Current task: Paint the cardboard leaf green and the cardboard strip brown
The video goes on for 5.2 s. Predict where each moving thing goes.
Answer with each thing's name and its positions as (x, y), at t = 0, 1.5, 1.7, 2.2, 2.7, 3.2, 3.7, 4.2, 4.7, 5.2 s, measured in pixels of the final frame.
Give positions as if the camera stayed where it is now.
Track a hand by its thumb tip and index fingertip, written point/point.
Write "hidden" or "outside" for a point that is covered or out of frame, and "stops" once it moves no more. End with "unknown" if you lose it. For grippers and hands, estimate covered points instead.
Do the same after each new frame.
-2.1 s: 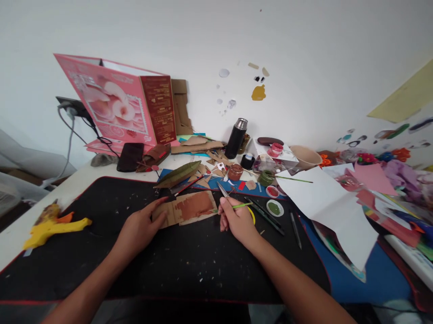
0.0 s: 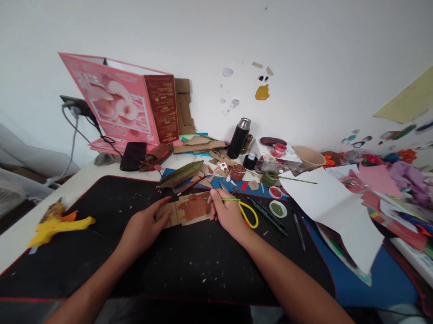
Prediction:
green-handled paintbrush: (218, 201) (216, 204) (217, 207) (217, 207) (217, 204) (209, 208) (228, 208) (226, 202) (231, 197) (225, 210)
right hand: (211, 189)/(208, 203) (209, 194)/(207, 209) (210, 195)/(209, 211) (207, 196)/(207, 212) (211, 194)/(209, 208) (198, 198)/(197, 213) (222, 196)/(220, 211) (219, 190)/(217, 204) (228, 186)/(225, 200) (218, 197)/(216, 213)

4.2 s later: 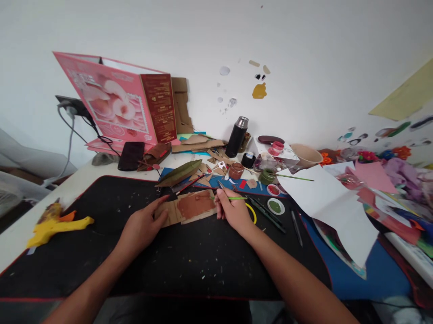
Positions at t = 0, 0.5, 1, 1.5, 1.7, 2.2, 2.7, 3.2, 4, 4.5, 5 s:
green-handled paintbrush: (224, 200) (229, 195) (224, 208) (235, 201) (234, 196) (232, 192) (239, 205) (225, 215) (241, 209) (241, 208) (213, 216)
right hand: (217, 189)/(215, 203) (226, 185)/(223, 198) (217, 196)/(215, 211) (230, 189)/(228, 203) (229, 186)/(227, 198) (226, 182)/(223, 195) (232, 195)/(230, 209) (217, 206)/(216, 223) (235, 197)/(233, 214) (236, 195)/(233, 211) (204, 205)/(203, 223)

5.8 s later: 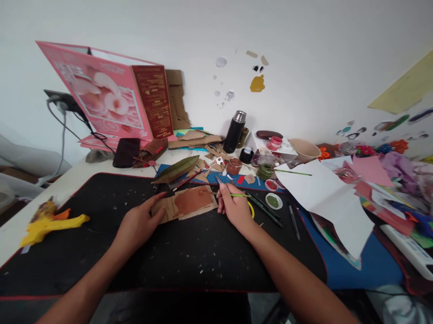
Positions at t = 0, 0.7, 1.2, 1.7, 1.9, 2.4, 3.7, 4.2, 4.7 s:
green-handled paintbrush: (225, 194) (205, 201) (204, 196) (213, 207) (205, 204) (212, 208) (229, 195) (215, 190) (226, 189)
brown-painted cardboard strip: (183, 203) (183, 203) (183, 203) (183, 203) (183, 203) (183, 203) (159, 167) (177, 173) (187, 171)
left hand: (163, 205)/(163, 193) (163, 206)/(164, 194) (163, 205)/(164, 194) (163, 206)/(164, 194) (163, 206)/(164, 194) (164, 206)/(165, 194) (162, 192)/(156, 187) (195, 187)/(189, 191) (191, 197)/(189, 181)
right hand: (222, 184)/(219, 198) (197, 191)/(196, 206) (197, 186)/(196, 200) (203, 195)/(204, 211) (197, 194)/(197, 210) (201, 196)/(202, 213) (220, 183)/(214, 193) (206, 185)/(202, 190) (215, 179)/(213, 190)

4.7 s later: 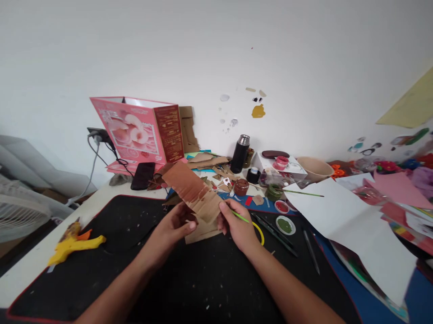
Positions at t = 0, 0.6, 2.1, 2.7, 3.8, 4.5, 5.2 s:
green-handled paintbrush: (231, 212) (235, 219) (242, 212) (232, 214) (221, 221) (227, 221) (233, 218)
brown-painted cardboard strip: (194, 193) (196, 216) (192, 219) stops
left hand: (197, 220)/(197, 204) (170, 217)/(177, 181) (177, 241)/(176, 199) (184, 231)/(189, 200) stops
right hand: (220, 201)/(219, 213) (224, 214)/(228, 226) (241, 200)/(235, 213) (228, 204)/(221, 218) (216, 209)/(215, 225) (221, 209)/(220, 224) (224, 206)/(222, 221)

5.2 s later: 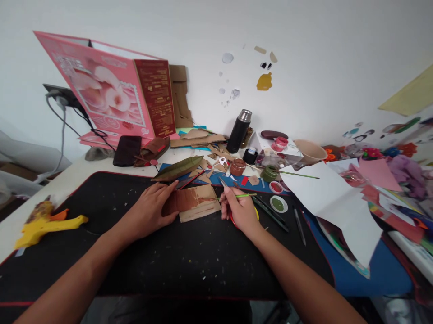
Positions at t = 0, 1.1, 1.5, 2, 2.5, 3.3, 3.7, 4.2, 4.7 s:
green-handled paintbrush: (231, 198) (212, 190) (210, 192) (220, 193) (212, 195) (217, 193) (219, 196) (224, 195) (223, 193)
right hand: (223, 186)/(220, 201) (207, 181)/(205, 196) (203, 183)/(202, 196) (213, 184)/(211, 197) (206, 187)/(204, 199) (211, 184)/(209, 197) (212, 187)/(210, 199) (220, 181)/(214, 198) (217, 182)/(211, 195)

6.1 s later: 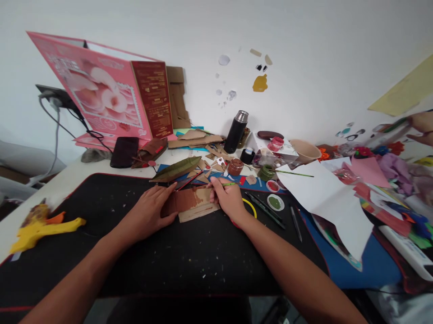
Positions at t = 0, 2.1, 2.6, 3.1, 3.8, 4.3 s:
green-handled paintbrush: (216, 184) (218, 196) (212, 194) (218, 198) (227, 202) (224, 209)
right hand: (212, 177)/(209, 189) (211, 186)/(209, 200) (204, 183)/(202, 197) (210, 187)/(208, 201) (220, 190)/(218, 205) (216, 197)/(216, 214)

